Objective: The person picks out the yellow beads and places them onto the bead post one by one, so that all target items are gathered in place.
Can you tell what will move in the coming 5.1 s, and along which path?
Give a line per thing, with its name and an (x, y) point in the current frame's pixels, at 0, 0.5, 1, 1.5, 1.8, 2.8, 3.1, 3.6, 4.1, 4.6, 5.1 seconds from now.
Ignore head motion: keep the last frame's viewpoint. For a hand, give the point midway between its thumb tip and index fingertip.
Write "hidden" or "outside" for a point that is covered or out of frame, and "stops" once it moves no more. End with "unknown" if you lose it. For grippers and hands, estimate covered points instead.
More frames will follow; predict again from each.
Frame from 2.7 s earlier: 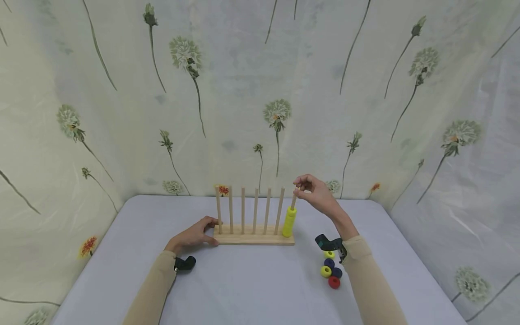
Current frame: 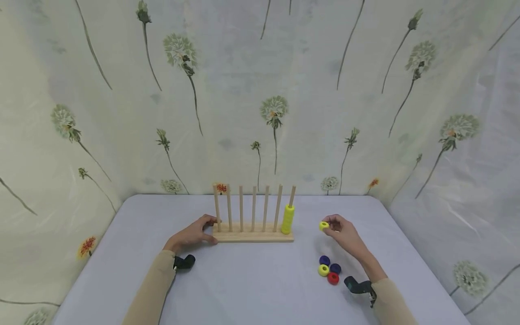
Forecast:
yellow bead: (323, 226) (310, 191) (297, 182) (296, 182) (295, 184) (291, 204) stops
right hand: (331, 223) (318, 190) (305, 182) (305, 182) (303, 184) (319, 215) (326, 239) (332, 259) (330, 264) (328, 265) (326, 258)

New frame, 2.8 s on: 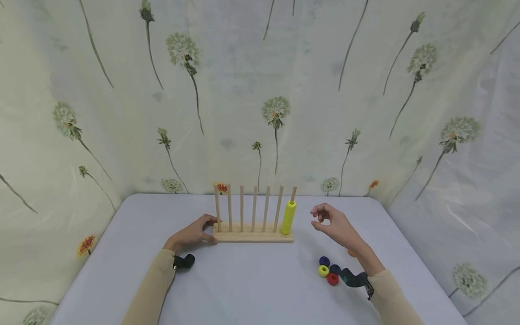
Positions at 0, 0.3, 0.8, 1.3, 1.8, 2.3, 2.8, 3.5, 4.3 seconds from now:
yellow bead: (323, 271) (323, 271) (323, 271) (323, 270) (322, 270) (320, 264) (317, 220) (302, 182) (292, 199)
right hand: (319, 216) (327, 240) (332, 260) (330, 265) (328, 266) (327, 259) (323, 219) (309, 183) (303, 186)

